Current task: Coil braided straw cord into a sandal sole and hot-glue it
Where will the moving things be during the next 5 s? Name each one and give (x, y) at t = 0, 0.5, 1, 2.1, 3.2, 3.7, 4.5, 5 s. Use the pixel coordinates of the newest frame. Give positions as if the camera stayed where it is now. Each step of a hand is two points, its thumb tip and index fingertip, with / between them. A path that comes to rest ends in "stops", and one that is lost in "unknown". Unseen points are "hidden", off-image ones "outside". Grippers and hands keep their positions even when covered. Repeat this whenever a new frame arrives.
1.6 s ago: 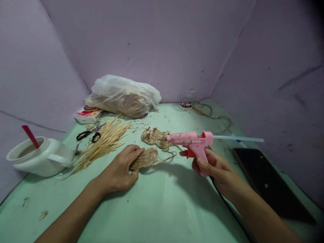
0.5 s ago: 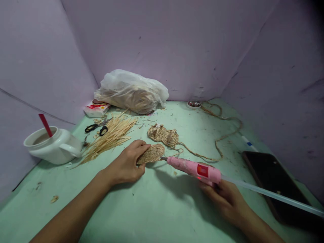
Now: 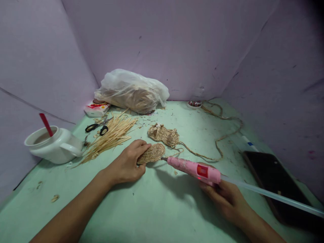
pink hot glue gun: (198, 171) (198, 171) (200, 169) (205, 163) (203, 162) (202, 162) (208, 153) (205, 126)
coiled straw sole with loose cord: (151, 154) (151, 154) (151, 154) (152, 156) (156, 160) (158, 163) (161, 165) (157, 160)
left hand: (142, 164)/(155, 149) (142, 163)/(155, 148) (142, 163)/(155, 149) (142, 163)/(155, 148) (143, 163)/(158, 149) (143, 163)/(161, 153) (146, 165)/(164, 152) (144, 163)/(159, 150)
right hand: (200, 183)/(198, 188) (200, 184)/(195, 186) (201, 179)/(197, 182) (206, 176)/(199, 174) (204, 175)/(200, 176) (203, 176)/(199, 178) (206, 168)/(202, 168) (206, 134)/(210, 133)

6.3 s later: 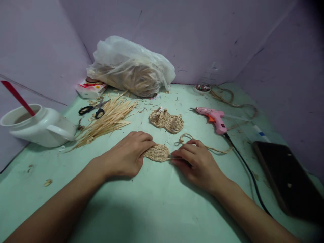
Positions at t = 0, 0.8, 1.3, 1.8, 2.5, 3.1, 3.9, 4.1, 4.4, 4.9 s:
coiled straw sole with loose cord: (156, 153) (156, 153) (156, 153) (159, 153) (159, 156) (158, 156) (159, 159) (161, 159) (161, 163) (156, 156)
left hand: (141, 155)/(157, 149) (141, 156)/(157, 149) (143, 160)/(161, 146) (161, 160)/(166, 151) (157, 163)/(166, 152) (157, 163)/(166, 152) (157, 165)/(167, 154) (157, 172)/(171, 157) (167, 157)/(167, 162) (158, 146)/(158, 139)
right hand: (174, 158)/(173, 158) (172, 158)/(172, 159) (171, 158)/(172, 158) (172, 157)/(173, 157) (174, 151)/(172, 153) (171, 154)/(171, 155) (176, 152)/(173, 154) (174, 154)/(172, 156) (172, 159)/(171, 161) (168, 163)/(169, 163)

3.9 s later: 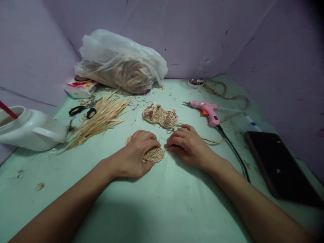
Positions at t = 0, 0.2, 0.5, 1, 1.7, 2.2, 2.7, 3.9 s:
coiled straw sole with loose cord: (153, 155) (156, 155) (155, 158) (150, 152) (155, 147) (155, 147) (153, 146) (154, 144)
left hand: (151, 161)/(161, 149) (151, 168)/(165, 152) (160, 152)/(161, 157) (151, 142)/(151, 135) (155, 153)/(159, 152) (154, 154)/(160, 153) (149, 162)/(146, 150) (152, 153)/(151, 148)
right hand: (170, 147)/(167, 149) (169, 149)/(166, 151) (166, 155)/(165, 156) (163, 158)/(163, 158) (162, 162)/(164, 162) (161, 160)/(163, 160) (161, 161)/(164, 160) (160, 161)/(157, 155)

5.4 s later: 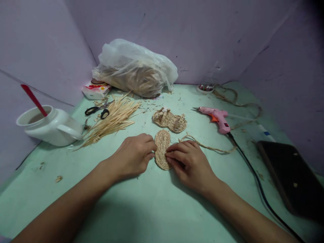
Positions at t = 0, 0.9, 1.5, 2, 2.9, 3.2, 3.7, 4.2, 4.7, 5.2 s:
coiled straw sole with loose cord: (163, 149) (163, 150) (163, 149) (163, 151) (164, 153) (168, 145) (164, 149) stops
left hand: (154, 154)/(155, 155) (151, 149)/(155, 151) (151, 148)/(157, 149) (147, 142)/(150, 145) (168, 145)/(155, 139) (168, 151)/(161, 140) (160, 159)/(157, 149) (159, 159)/(159, 153) (160, 159)/(158, 153) (159, 153)/(157, 145)
right hand: (169, 158)/(165, 159) (173, 155)/(168, 155) (173, 151)/(166, 150) (175, 156)/(173, 164) (193, 146)/(182, 138) (186, 150)/(177, 140) (172, 157)/(162, 133) (168, 156)/(158, 132) (168, 155)/(159, 133) (183, 154)/(176, 152)

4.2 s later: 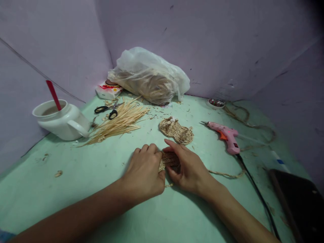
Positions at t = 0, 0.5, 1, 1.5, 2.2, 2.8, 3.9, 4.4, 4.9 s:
pink hot glue gun: (226, 134) (226, 134) (226, 134) (226, 134) (226, 134) (226, 134) (226, 134) (225, 134) (263, 121)
coiled straw sole with loose cord: (168, 161) (167, 160) (166, 160) (166, 162) (161, 164) (161, 173) hidden hidden (156, 156)
left hand: (162, 170)/(162, 163) (163, 171)/(161, 163) (162, 163)/(161, 154) (158, 159)/(159, 160) (163, 157)/(156, 157) (162, 164)/(161, 155) unknown
right hand: (171, 168)/(164, 141) (172, 168)/(166, 143) (188, 169)/(180, 166) (201, 163)/(210, 181) (171, 160)/(168, 162) (179, 168)/(174, 161) (227, 142)/(234, 153) (221, 142)/(229, 149) (235, 132)/(244, 137)

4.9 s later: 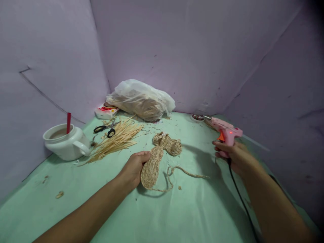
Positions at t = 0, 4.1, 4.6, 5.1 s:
pink hot glue gun: (226, 132) (196, 182) (197, 181) (199, 179)
coiled straw sole with loose cord: (152, 167) (155, 161) (156, 161) (157, 162)
left hand: (156, 156)/(152, 158) (156, 158)/(155, 156) (155, 158)/(157, 157) (157, 159)/(158, 160)
right hand: (211, 141)/(217, 144) (191, 195)/(186, 194) (191, 192)/(188, 194) (192, 190)/(187, 189)

